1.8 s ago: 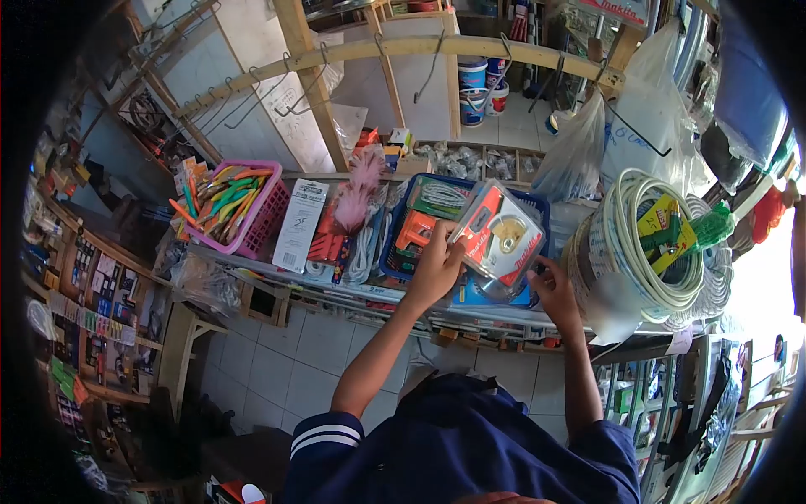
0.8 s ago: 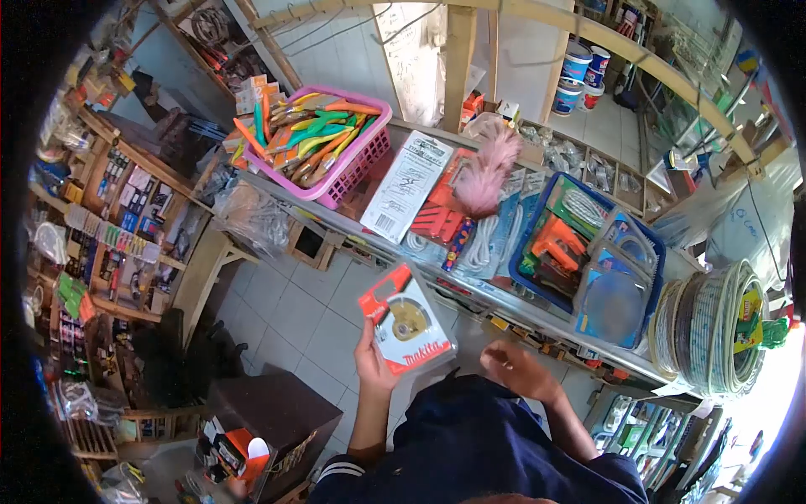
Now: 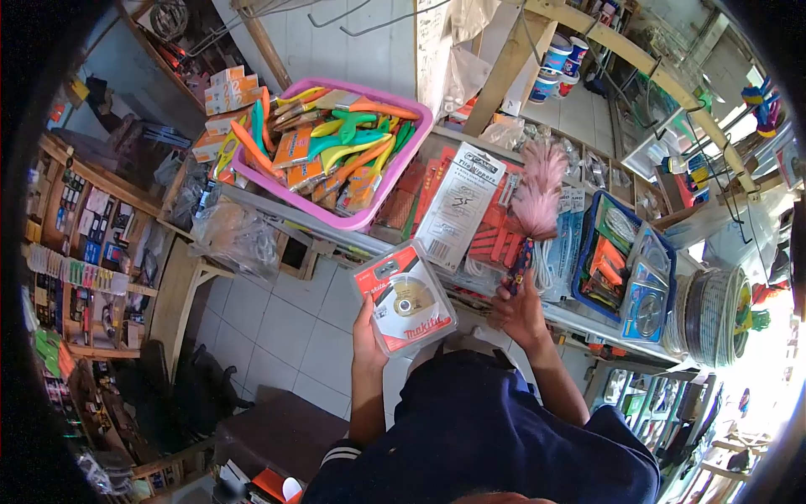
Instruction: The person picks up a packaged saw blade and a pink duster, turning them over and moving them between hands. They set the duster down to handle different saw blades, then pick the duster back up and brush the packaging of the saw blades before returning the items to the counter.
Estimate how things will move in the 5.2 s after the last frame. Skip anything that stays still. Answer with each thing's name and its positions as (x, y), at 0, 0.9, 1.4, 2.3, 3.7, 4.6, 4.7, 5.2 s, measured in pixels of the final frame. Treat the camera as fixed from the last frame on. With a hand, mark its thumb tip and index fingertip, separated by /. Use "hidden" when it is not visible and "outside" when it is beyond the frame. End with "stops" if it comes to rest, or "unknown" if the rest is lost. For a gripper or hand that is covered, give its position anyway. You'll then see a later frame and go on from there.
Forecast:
red and white Makita saw blade pack: (404, 299) (442, 243) (429, 214) (423, 249) (430, 205) (468, 191) (449, 213) (434, 225)
pink feather duster: (536, 202) (478, 240) (479, 230) (468, 237) (492, 252) (473, 259) (488, 230) (482, 212)
left hand: (367, 294)/(387, 283) (419, 237)/(441, 222) (397, 224)/(429, 195) (381, 253)/(412, 219) (396, 226)/(422, 200) (410, 233)/(436, 209) (408, 231)/(437, 203) (393, 228)/(416, 198)
right hand: (534, 270)/(504, 278) (532, 333)/(523, 306) (552, 304)/(546, 280) (540, 313)/(535, 290) (571, 319)/(567, 298) (567, 311)/(566, 289) (564, 308)/(564, 288) (549, 306)/(555, 283)

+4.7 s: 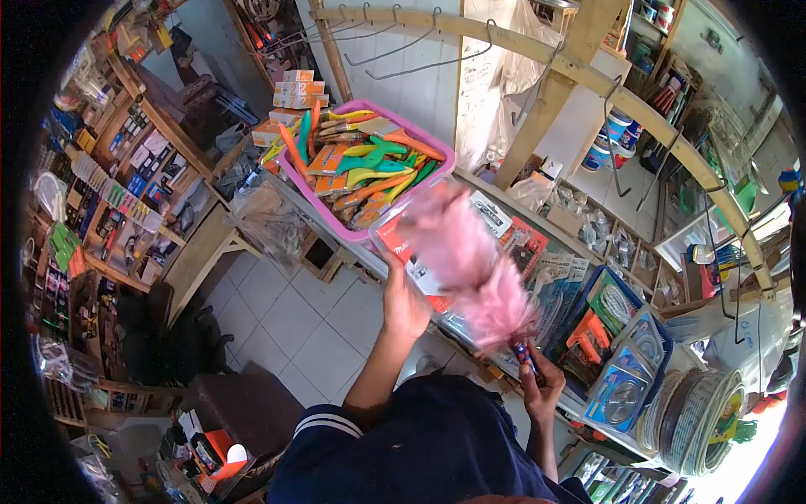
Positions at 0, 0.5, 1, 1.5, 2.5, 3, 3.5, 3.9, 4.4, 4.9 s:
red and white Makita saw blade pack: (426, 248) (410, 255) (412, 253) (446, 280) (410, 300) (393, 262) (388, 263) (392, 263) (375, 262) (366, 257)
pink feather duster: (476, 277) (475, 259) (472, 271) (556, 263) (470, 264) (415, 315) (417, 297) (413, 292) (420, 278) (458, 277)
left hand: (385, 254)/(418, 237) (373, 248)/(403, 229) (374, 253)/(407, 236) (404, 261)/(421, 250) (386, 299)/(433, 266) (366, 248)/(428, 234) (361, 267)/(421, 238) (342, 270)/(399, 236) (331, 270)/(380, 224) (317, 269)/(371, 217)
right hand: (520, 367)/(528, 349) (505, 361)/(517, 340) (505, 367)/(513, 348) (539, 367)/(529, 352) (488, 382)/(485, 357) (473, 383)/(478, 363) (471, 370)/(477, 350) (475, 360)/(481, 339) (473, 353)/(479, 332) (503, 364)/(507, 343)

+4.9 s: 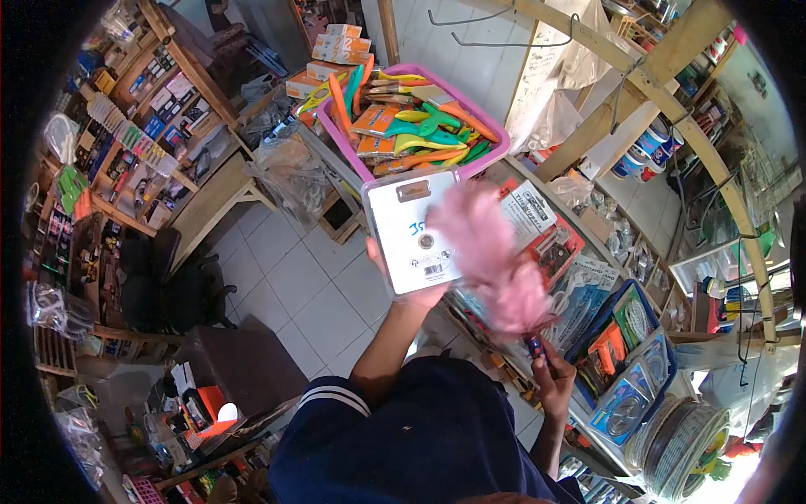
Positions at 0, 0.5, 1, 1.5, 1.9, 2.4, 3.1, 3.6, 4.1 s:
red and white Makita saw blade pack: (421, 234) (415, 233) (440, 249) (431, 258) (446, 277) (555, 366) (731, 447) hidden hidden
pink feather duster: (495, 265) (477, 276) (435, 280) (578, 273) (572, 281) stops
left hand: (364, 240)/(430, 191) (366, 240)/(444, 193) (403, 236)/(465, 224) (396, 252)/(465, 227) (415, 267)/(482, 251) (542, 372)/(555, 326) unknown
right hand: (532, 362)/(538, 342) (522, 370)/(526, 351) (501, 364)/(502, 342) (527, 346)/(558, 325) (497, 386)/(519, 355) (548, 412)/(561, 397) unknown

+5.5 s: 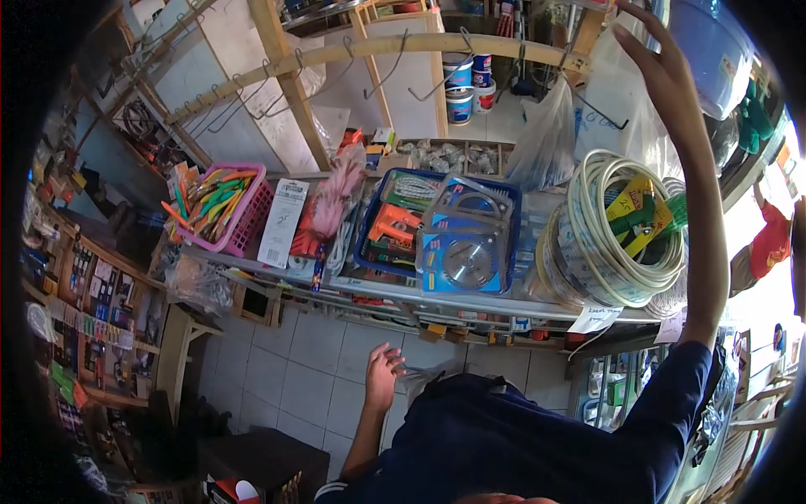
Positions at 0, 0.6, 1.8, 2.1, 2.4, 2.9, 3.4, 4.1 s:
pink feather duster: (331, 207) (331, 207) (331, 207) (331, 207) (331, 207) (310, 230) (416, 287) (471, 263)
blue saw blade pack: (465, 262) (464, 259) (368, 370) (283, 364) (295, 356) (325, 351) (354, 275) (437, 192)
left hand: (379, 355)/(387, 344) (421, 284)/(417, 293) (343, 378)/(367, 368) (266, 385)/(279, 368) (273, 377)/(286, 359) (299, 367)/(314, 351) (320, 294)/(342, 270) (392, 217)/(425, 199)
right hand: (615, 24)/outside (491, 362)/(482, 351) (377, 366)/(378, 339) (317, 296)/(329, 286) (309, 270)/(305, 278) (335, 312)/(326, 314) (469, 361)/(464, 364) (518, 347)/(516, 327)

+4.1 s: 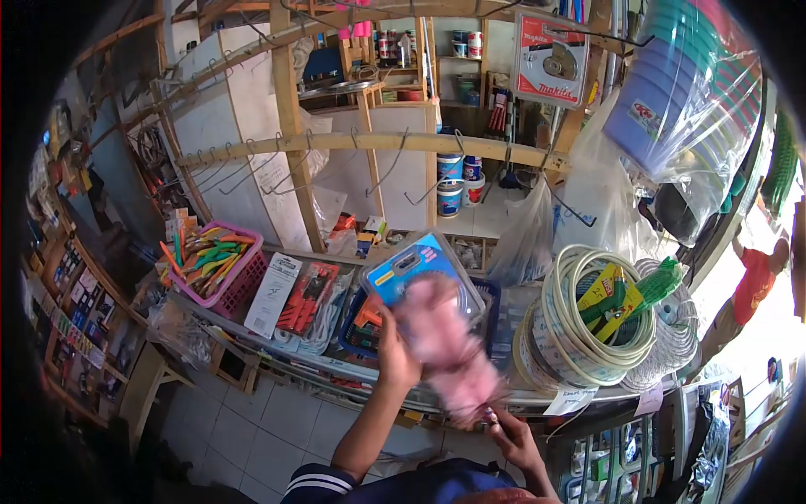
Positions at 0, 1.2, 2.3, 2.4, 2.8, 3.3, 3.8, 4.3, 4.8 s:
pink feather duster: (450, 353) (482, 279) (449, 345) (473, 336) (442, 311) (415, 275) (370, 275) (325, 300) (319, 294)
blue saw blade pack: (422, 287) (417, 269) (408, 287) (395, 296) (378, 297) (313, 260) (307, 315) (314, 379) (291, 372)
left hand: (381, 308)/(411, 294) (377, 284)/(407, 255) (362, 315)/(386, 288) (357, 314)/(386, 288) (351, 299)/(375, 281) (280, 262)/(300, 255) (289, 298)/(299, 296) (309, 370)/(309, 348) (271, 372)/(320, 362)
right hand: (492, 429)/(490, 411) (511, 391)/(513, 367) (509, 421)/(510, 403) (504, 421)/(507, 401) (460, 393)/(466, 377) (388, 354)/(401, 344) (346, 346)/(349, 342) (301, 366)/(307, 359) (301, 360)/(311, 356)

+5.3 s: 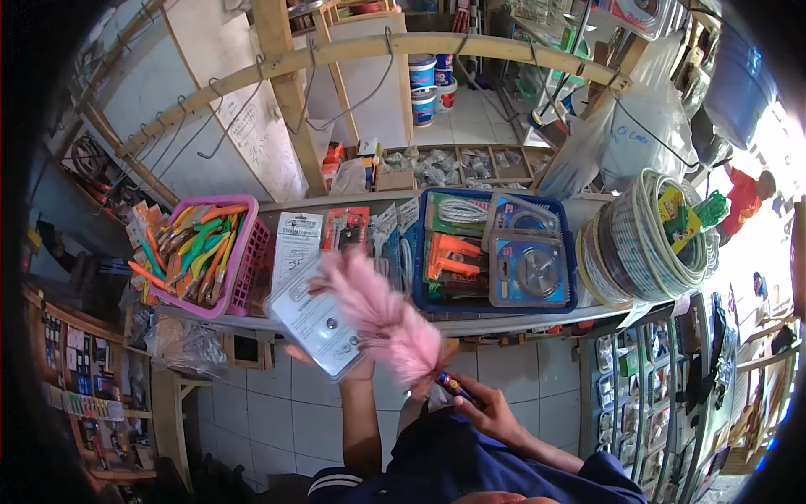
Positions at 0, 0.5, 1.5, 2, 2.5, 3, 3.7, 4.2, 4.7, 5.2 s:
pink feather duster: (388, 323) (445, 347) (431, 359) (398, 319) (372, 235) (366, 243) stops
blue saw blade pack: (322, 318) (417, 347) (455, 342) (336, 356) (278, 400) (289, 386) (407, 399) (558, 387) (779, 191) hidden
left hand: (284, 355)/(308, 289) (375, 373)/(443, 298) (414, 371)/(463, 298) (294, 396)/(313, 337) (256, 434)/(259, 378) (260, 415)/(273, 358) (435, 420)/(383, 377) (526, 401)/(511, 374) unknown
right hand: (454, 402)/(453, 374) (513, 425)/(509, 401) (517, 432)/(518, 400) (472, 411)/(461, 393) (377, 328)/(374, 313) (362, 325)/(359, 327) (443, 442)/(429, 414) (578, 409)/(568, 397) (784, 210)/(766, 211) unknown

